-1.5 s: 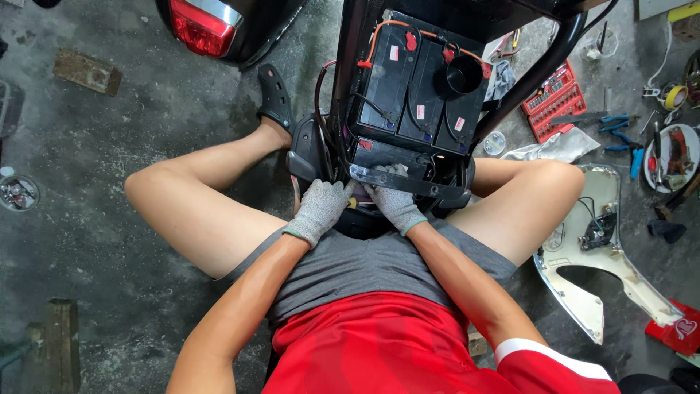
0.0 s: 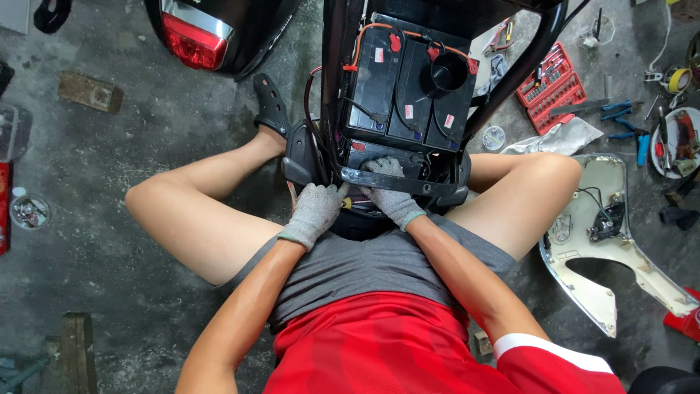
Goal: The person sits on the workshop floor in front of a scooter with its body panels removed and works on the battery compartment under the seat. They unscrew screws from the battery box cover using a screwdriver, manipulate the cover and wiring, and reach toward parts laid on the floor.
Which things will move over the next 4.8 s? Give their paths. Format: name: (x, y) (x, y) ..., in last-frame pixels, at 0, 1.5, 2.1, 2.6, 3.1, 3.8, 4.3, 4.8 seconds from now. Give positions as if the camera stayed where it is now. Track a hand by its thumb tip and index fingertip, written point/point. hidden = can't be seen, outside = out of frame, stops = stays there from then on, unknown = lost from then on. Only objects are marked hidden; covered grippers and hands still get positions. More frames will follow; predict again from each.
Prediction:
yellow and black screwdriver: (347, 202) (335, 215) (339, 214) (344, 211) (358, 199) hidden hidden (370, 195)
left hand: (335, 206)/(345, 186) (336, 234)/(325, 212) (341, 234)/(332, 211) (346, 228)/(335, 207) (362, 215)/(356, 191) (358, 209)/(361, 192) (362, 208)/(370, 190) (365, 216)/(365, 182)

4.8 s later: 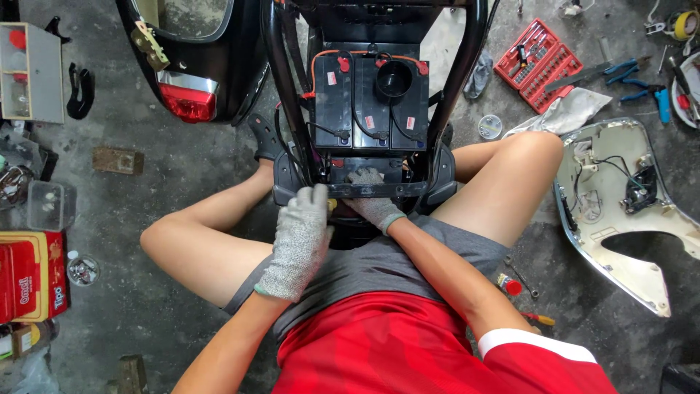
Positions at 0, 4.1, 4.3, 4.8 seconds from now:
left hand: (331, 225)/(322, 194) (327, 205)/(320, 188) (324, 220)/(320, 187) (333, 206)/(312, 189)
right hand: (341, 196)/(347, 182) (323, 179)/(326, 176) (321, 179)/(323, 177) (322, 187)/(328, 181)

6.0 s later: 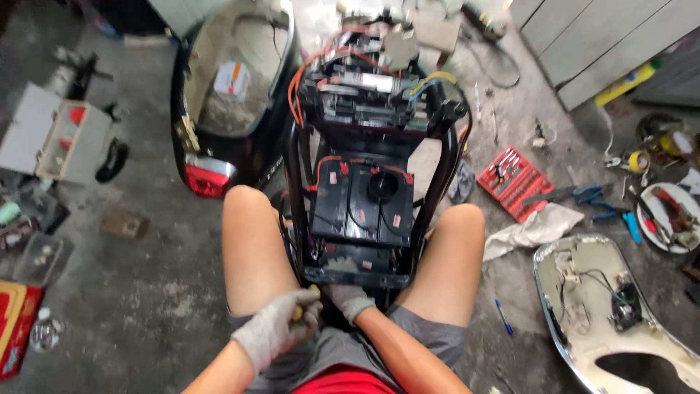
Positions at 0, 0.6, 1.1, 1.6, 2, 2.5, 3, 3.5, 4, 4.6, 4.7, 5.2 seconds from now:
yellow and black screwdriver: (305, 302) (300, 282) (299, 297) (303, 297) (304, 294) (302, 292) (316, 306) (381, 343) (369, 335) (365, 335) stops
left hand: (314, 290)/(314, 298) (304, 289)/(305, 292) (311, 298)/(296, 295) (312, 300)/(301, 295) (311, 299)/(303, 293) (308, 297)/(302, 296) (312, 289)/(318, 289) (295, 281)/(294, 280) (310, 275)/(303, 279) (310, 275)/(310, 272) (311, 277)/(309, 275) (314, 270)/(310, 271)
right hand: (322, 280)/(325, 276) (312, 308)/(310, 304) (307, 343)/(312, 323) (313, 350)/(320, 351) (312, 349)/(319, 347) (315, 330)/(315, 316) (320, 297)/(312, 294) (362, 311)/(346, 315) (355, 300)/(339, 302) (352, 298)/(338, 304) stops

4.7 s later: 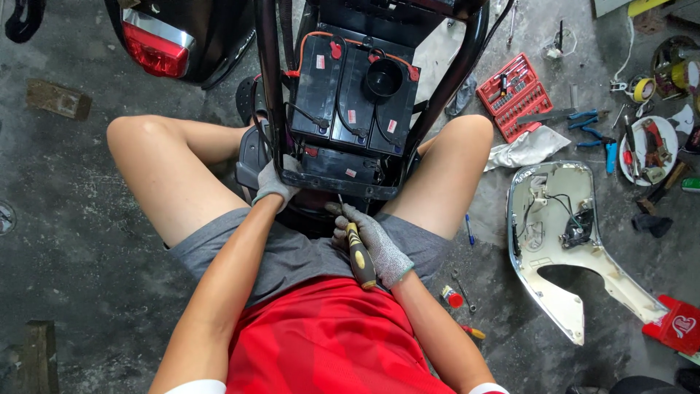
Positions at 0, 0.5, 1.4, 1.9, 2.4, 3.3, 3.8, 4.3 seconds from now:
yellow and black screwdriver: (355, 241) (352, 242) (348, 240) (346, 239) (349, 242) (363, 234) (375, 236) (412, 250)
black battery cable with red terminal cap: (257, 123) (257, 123) (257, 123) (257, 123) (257, 123) (226, 130) (304, 205) (340, 207)
left hand: (300, 178)/(297, 175) (304, 171)/(299, 171) (303, 181)/(303, 185) (300, 178)/(299, 183) (297, 205)/(292, 204) (212, 146)/(220, 146) (343, 225)/(340, 222) (367, 198)/(365, 193)
right hand: (345, 205)/(329, 209) (343, 206)/(327, 209) (338, 205)/(332, 211) (336, 201)/(331, 208) (343, 205)/(330, 205) (363, 200)/(352, 206) (387, 205)/(380, 209) (425, 224)/(411, 213)

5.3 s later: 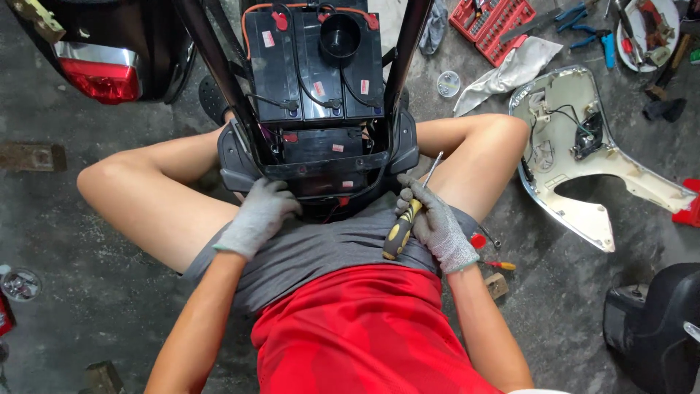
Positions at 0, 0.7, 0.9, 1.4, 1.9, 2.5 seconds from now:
yellow and black screwdriver: (409, 216) (406, 215) (407, 215) (405, 213) (404, 217) (393, 208)
left hand: (292, 218)/(298, 212) (308, 189)/(314, 186) (278, 171)/(279, 171) (291, 194)/(292, 194) (329, 225)/(320, 234) (352, 253)/(346, 243)
right hand: (416, 183)/(400, 178) (412, 184)/(397, 179) (412, 184)/(397, 177) (411, 183)/(396, 177) (408, 184)/(394, 179) (392, 168)/(381, 163)

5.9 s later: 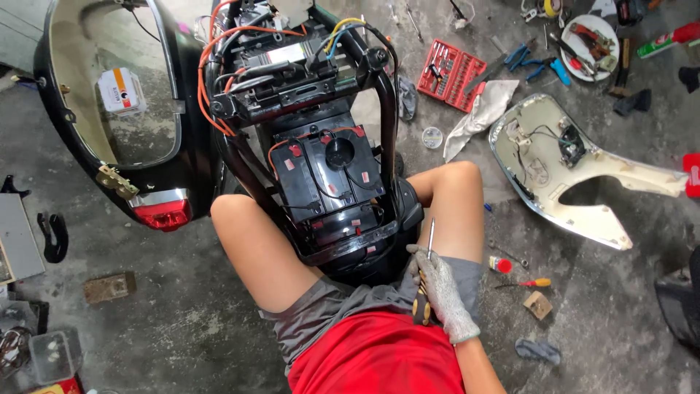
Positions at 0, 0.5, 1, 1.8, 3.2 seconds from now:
yellow and black screwdriver: (424, 282) (447, 282) (463, 291) (455, 272) (240, 320)
left hand: (287, 389)/(280, 390) (272, 94)/(261, 87) (309, 1)/outside (355, 170)/(363, 162) (287, 312)/(282, 303)
right hand: (419, 255)/(409, 251) (448, 251)/(435, 247) (475, 264)/(457, 255) (467, 247)/(452, 241) (347, 90)/(332, 81)

